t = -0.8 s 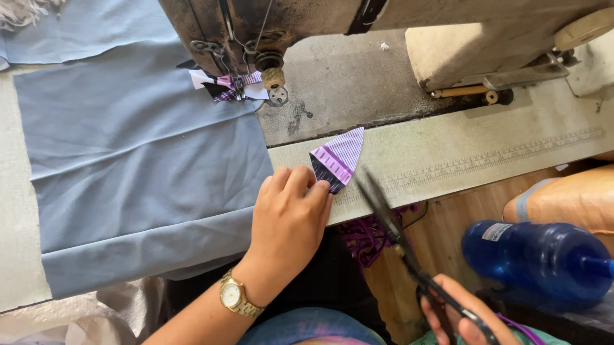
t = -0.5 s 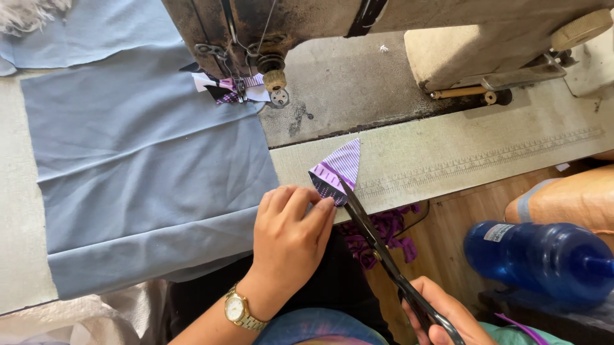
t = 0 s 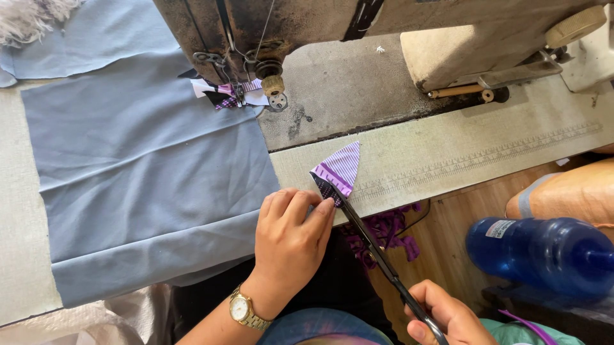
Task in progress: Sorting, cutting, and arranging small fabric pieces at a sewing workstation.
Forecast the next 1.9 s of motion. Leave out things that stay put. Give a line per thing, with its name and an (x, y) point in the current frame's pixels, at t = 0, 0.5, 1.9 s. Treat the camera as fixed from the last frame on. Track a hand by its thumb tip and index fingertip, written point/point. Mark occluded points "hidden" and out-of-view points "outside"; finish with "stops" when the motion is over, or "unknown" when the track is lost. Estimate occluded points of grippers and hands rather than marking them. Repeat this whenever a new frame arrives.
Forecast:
black scissors: (382, 261) (383, 253) (416, 254)
left hand: (333, 203)/(329, 205) (331, 203)/(327, 207) (345, 207)/(347, 187)
right hand: (407, 324)/(409, 314) (407, 313)/(409, 308) (457, 314)/(439, 312)

